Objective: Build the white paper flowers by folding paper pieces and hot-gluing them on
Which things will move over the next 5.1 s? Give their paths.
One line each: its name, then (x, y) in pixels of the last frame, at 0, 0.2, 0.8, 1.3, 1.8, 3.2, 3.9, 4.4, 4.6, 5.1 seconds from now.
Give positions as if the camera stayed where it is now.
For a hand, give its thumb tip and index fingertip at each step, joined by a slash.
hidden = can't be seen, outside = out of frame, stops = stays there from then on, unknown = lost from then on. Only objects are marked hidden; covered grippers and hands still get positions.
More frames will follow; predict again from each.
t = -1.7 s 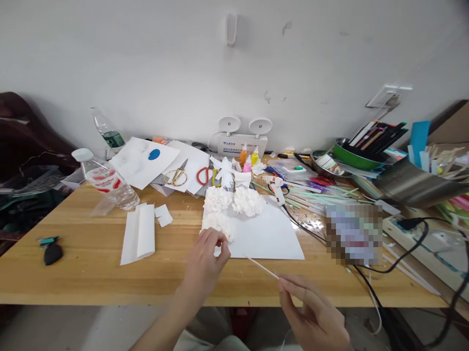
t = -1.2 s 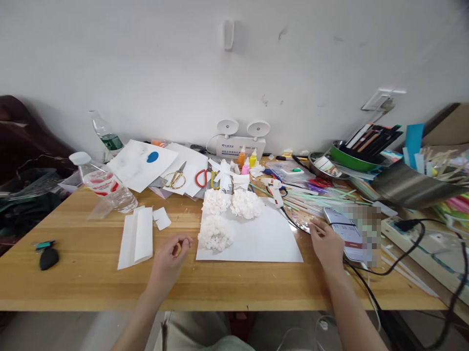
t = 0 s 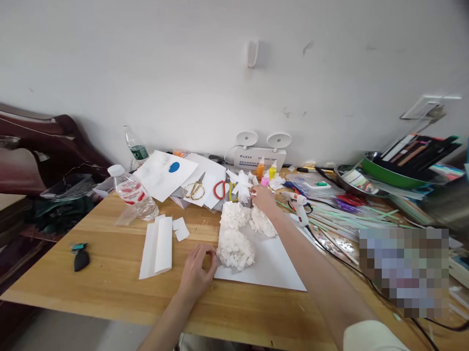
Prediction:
small white paper piece: hidden (255, 187) (247, 187) (257, 225) (256, 232) stops
left hand: (213, 257)/(215, 255) (212, 257)/(216, 257) (206, 251)/(211, 257) (248, 229)/(244, 241) (260, 237)/(257, 240) (253, 237)/(253, 241) (254, 234)/(256, 236) (254, 233)/(257, 235) (255, 233)/(257, 235) (256, 237)/(261, 237)
right hand: (254, 195)/(250, 192) (254, 190)/(252, 188) (257, 191)/(254, 190) (270, 229)/(268, 228) (263, 236)/(259, 233) (261, 237)/(262, 237) (260, 238)/(260, 237) (259, 241)/(259, 239) (260, 239)/(259, 238) (260, 238)/(261, 234)

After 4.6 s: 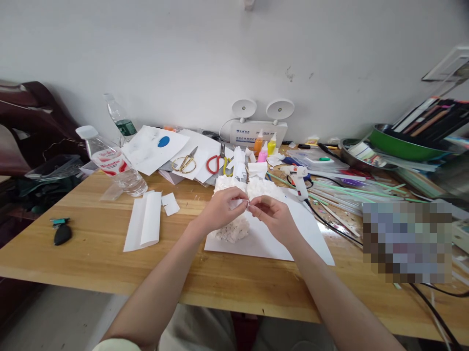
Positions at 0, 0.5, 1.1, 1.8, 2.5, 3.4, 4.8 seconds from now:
left hand: (246, 202)/(249, 204) (247, 205)/(252, 206) (252, 208)/(256, 201) (249, 206)/(249, 209) (249, 207)/(249, 209) (249, 204)/(250, 208) (251, 207)/(256, 193)
right hand: (251, 208)/(250, 207) (251, 206)/(253, 204) (253, 205)/(251, 197) (252, 206)/(250, 203) (251, 208)/(250, 209) (251, 210)/(252, 210) (253, 206)/(252, 204)

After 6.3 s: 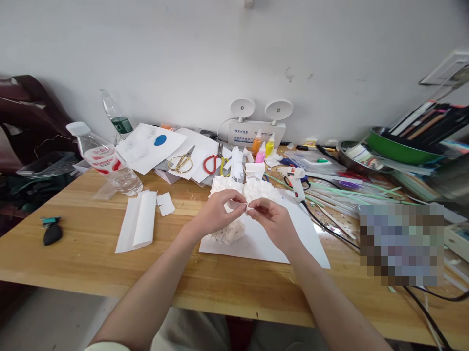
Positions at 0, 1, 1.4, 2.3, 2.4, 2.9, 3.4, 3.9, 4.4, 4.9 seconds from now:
left hand: (246, 206)/(246, 208) (241, 210)/(254, 200) (241, 207)/(249, 194) (246, 205)/(248, 208) (247, 205)/(249, 208) (244, 203)/(244, 206) (246, 203)/(249, 206) (248, 204)/(251, 206) (247, 205)/(256, 198) (248, 204)/(250, 206)
right hand: (249, 211)/(249, 210) (246, 210)/(244, 203) (247, 210)/(246, 204) (250, 207)/(249, 206) (250, 206)/(248, 203) (250, 207)/(251, 207) (247, 212)/(247, 210) (248, 209)/(251, 209) (251, 207)/(251, 201) (250, 206)/(251, 202)

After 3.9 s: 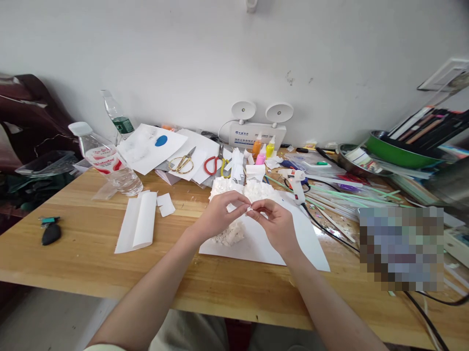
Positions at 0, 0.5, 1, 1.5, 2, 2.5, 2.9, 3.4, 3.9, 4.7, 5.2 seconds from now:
left hand: (249, 206)/(252, 208) (248, 207)/(257, 200) (249, 206)/(251, 208) (247, 205)/(250, 205) (249, 206)/(251, 207) (248, 205)/(255, 207) (249, 206)/(256, 200) (249, 204)/(252, 206) (251, 205)/(251, 204) (250, 204)/(255, 204) (257, 214)/(256, 199)

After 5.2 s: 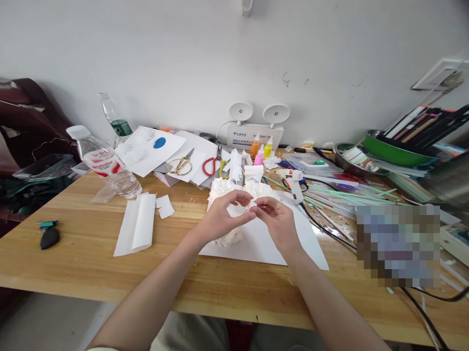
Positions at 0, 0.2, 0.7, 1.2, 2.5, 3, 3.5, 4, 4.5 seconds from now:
small white paper piece: (252, 205) (253, 205) (254, 205) (253, 205) (236, 189) (234, 186) (240, 188) (244, 192) (245, 193)
white hot glue gun: (295, 182) (295, 182) (295, 182) (295, 182) (295, 179) (319, 173) (296, 196) (290, 199) (290, 200)
left hand: (255, 215)/(254, 200) (256, 216)/(255, 207) (254, 213)/(252, 209) (253, 213)/(252, 208) (233, 190)/(233, 189) (230, 185)/(232, 186) (238, 189)/(237, 191) (243, 192)/(242, 193) (244, 194)/(243, 194)
right hand: (251, 208)/(255, 205) (254, 208)/(257, 205) (254, 207)/(256, 199) (255, 207)/(252, 196) (287, 185)/(294, 188) (306, 181)/(306, 187) (282, 207)/(279, 209) (277, 215)/(280, 224) (278, 217)/(282, 226)

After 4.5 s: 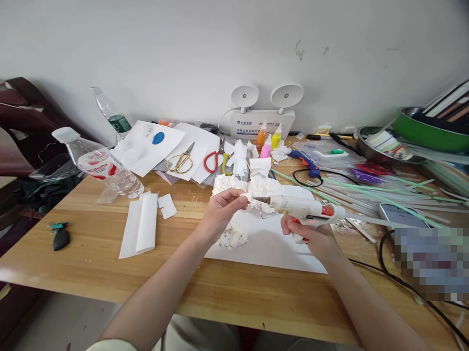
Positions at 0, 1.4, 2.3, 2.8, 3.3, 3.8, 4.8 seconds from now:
small white paper piece: (248, 197) (248, 197) (248, 197) (248, 197) (248, 197) (248, 197) (227, 184)
white hot glue gun: (303, 208) (304, 209) (304, 206) (304, 208) (307, 207) (306, 207) (309, 174)
left hand: (247, 198)/(246, 198) (247, 198)/(247, 198) (247, 198)/(248, 199) (247, 197)/(246, 197) (246, 197)/(247, 198) (245, 197)/(246, 197) (225, 183)/(227, 182)
right hand: (287, 222)/(291, 232) (288, 223)/(294, 232) (289, 221)/(295, 229) (288, 225)/(295, 229) (289, 222)/(297, 229) (288, 220)/(296, 225) (298, 178)/(308, 177)

